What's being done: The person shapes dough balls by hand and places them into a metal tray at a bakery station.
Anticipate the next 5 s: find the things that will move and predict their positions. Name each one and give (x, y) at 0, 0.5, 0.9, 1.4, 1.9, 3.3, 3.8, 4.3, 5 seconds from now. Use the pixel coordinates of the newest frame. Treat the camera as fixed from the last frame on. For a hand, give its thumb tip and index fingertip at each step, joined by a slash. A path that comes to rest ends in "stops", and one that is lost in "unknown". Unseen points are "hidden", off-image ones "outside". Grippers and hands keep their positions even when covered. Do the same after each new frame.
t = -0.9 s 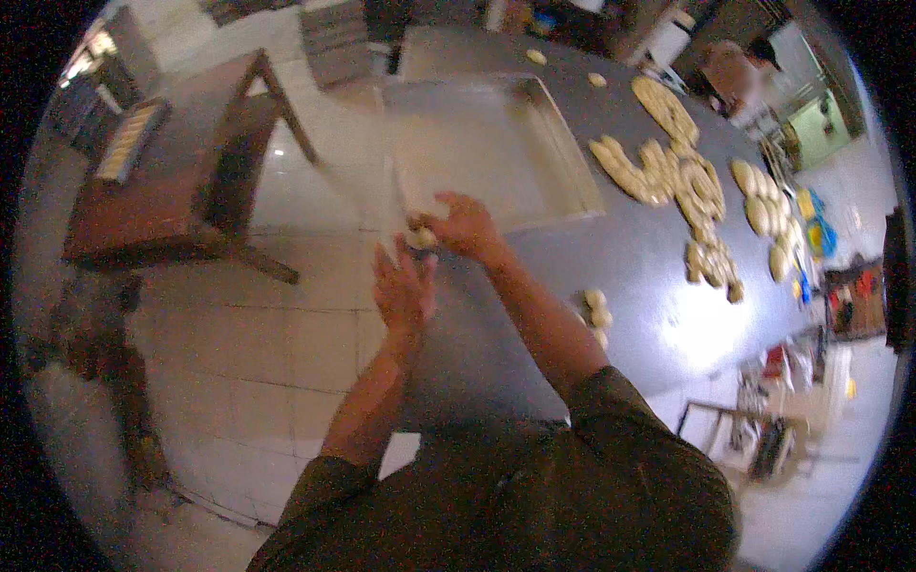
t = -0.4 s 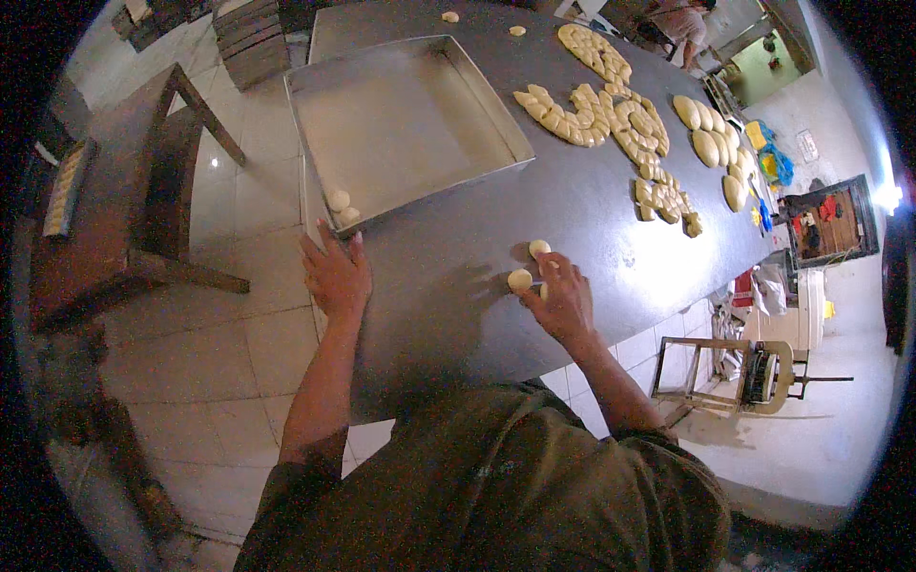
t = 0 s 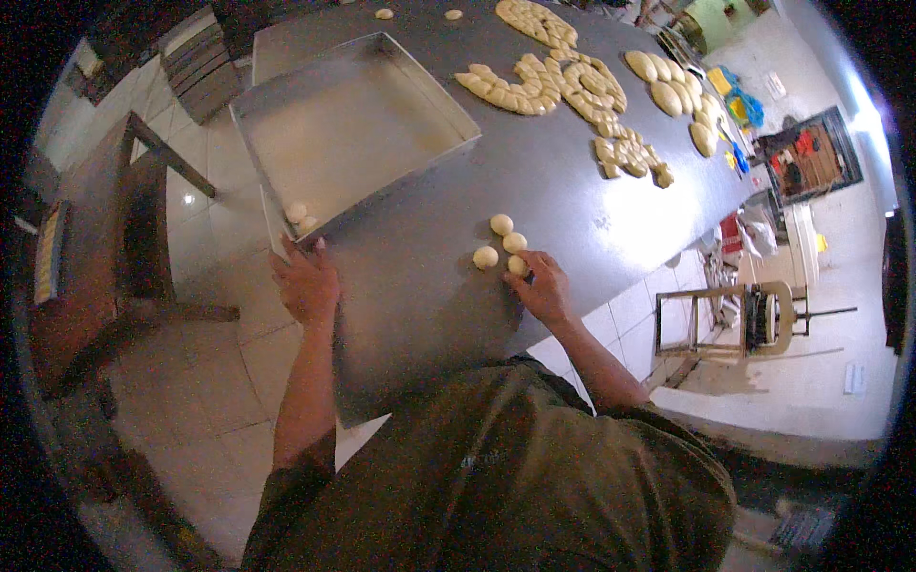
small round dough ball: (485, 257) (481, 257) (317, 184) (315, 199) stops
small round dough ball: (518, 265) (505, 259) (429, 239) (324, 213) stops
small round dough ball: (501, 225) (501, 225) (501, 225) (498, 224) (495, 224) (344, 183) stops
small round dough ball: (514, 243) (514, 243) (514, 243) (507, 245) (500, 247) (349, 196) stops
cut dough piece: (610, 170) (610, 170) (610, 170) (610, 170) (610, 170) (610, 170) (610, 170) (600, 179) (532, 292)
left hand: (318, 245)/(281, 238) (319, 246)/(282, 238) (326, 245)/(287, 236) (321, 252)/(290, 234) (309, 254)/(282, 242) (303, 254)/(279, 243) (331, 284)/(297, 271) (341, 287)/(305, 277) (433, 324)/(424, 306)
right hand: (509, 280)/(522, 255) (477, 269)/(489, 249) (319, 194)/(330, 178) (385, 155)/(391, 148) (480, 232)/(486, 219) (574, 210)/(563, 231) (612, 181)/(616, 184) (596, 181)/(601, 180) (509, 294)/(508, 286)

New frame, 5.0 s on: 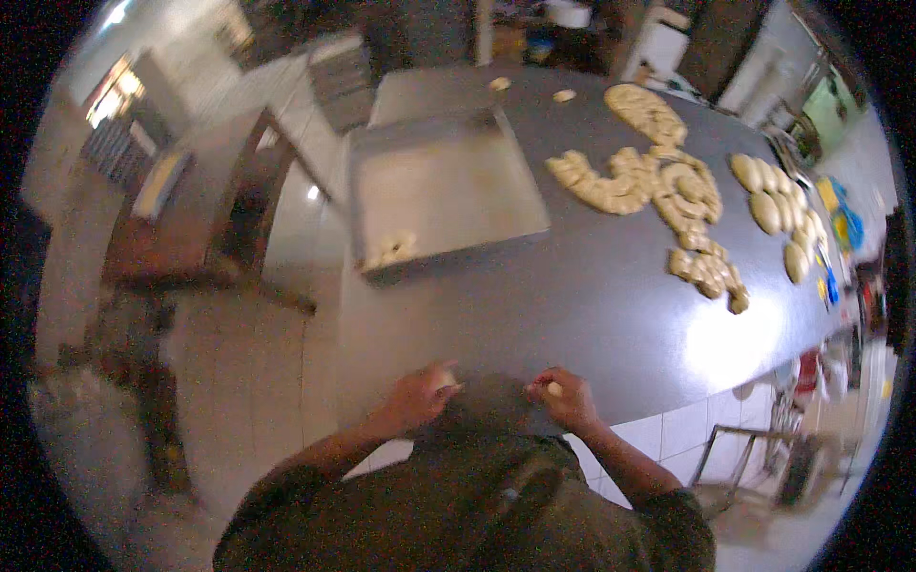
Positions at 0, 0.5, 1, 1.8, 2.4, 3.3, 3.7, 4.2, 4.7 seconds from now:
cut dough piece: (552, 389) (507, 391) (521, 374) hidden hidden hidden hidden hidden (417, 350)
small dough piece: (447, 382) (463, 374) (481, 365) hidden hidden hidden hidden (415, 311) (427, 332)
left hand: (453, 385)/(452, 367) (496, 389)/(501, 361) (481, 367)/(487, 364) (444, 344)/(435, 341) (411, 311)/(407, 299) (414, 310)/(407, 305) (409, 303)/(402, 298) (376, 293)/(347, 280) (395, 293)/(357, 280)
right hand: (531, 384)/(536, 376) (495, 389)/(494, 376) (502, 373)/(501, 369) (549, 361)/(557, 352) (588, 305)/(595, 302) (592, 324)/(598, 322) (604, 325)/(609, 323) (611, 334)/(615, 332) (412, 334)/(418, 320)

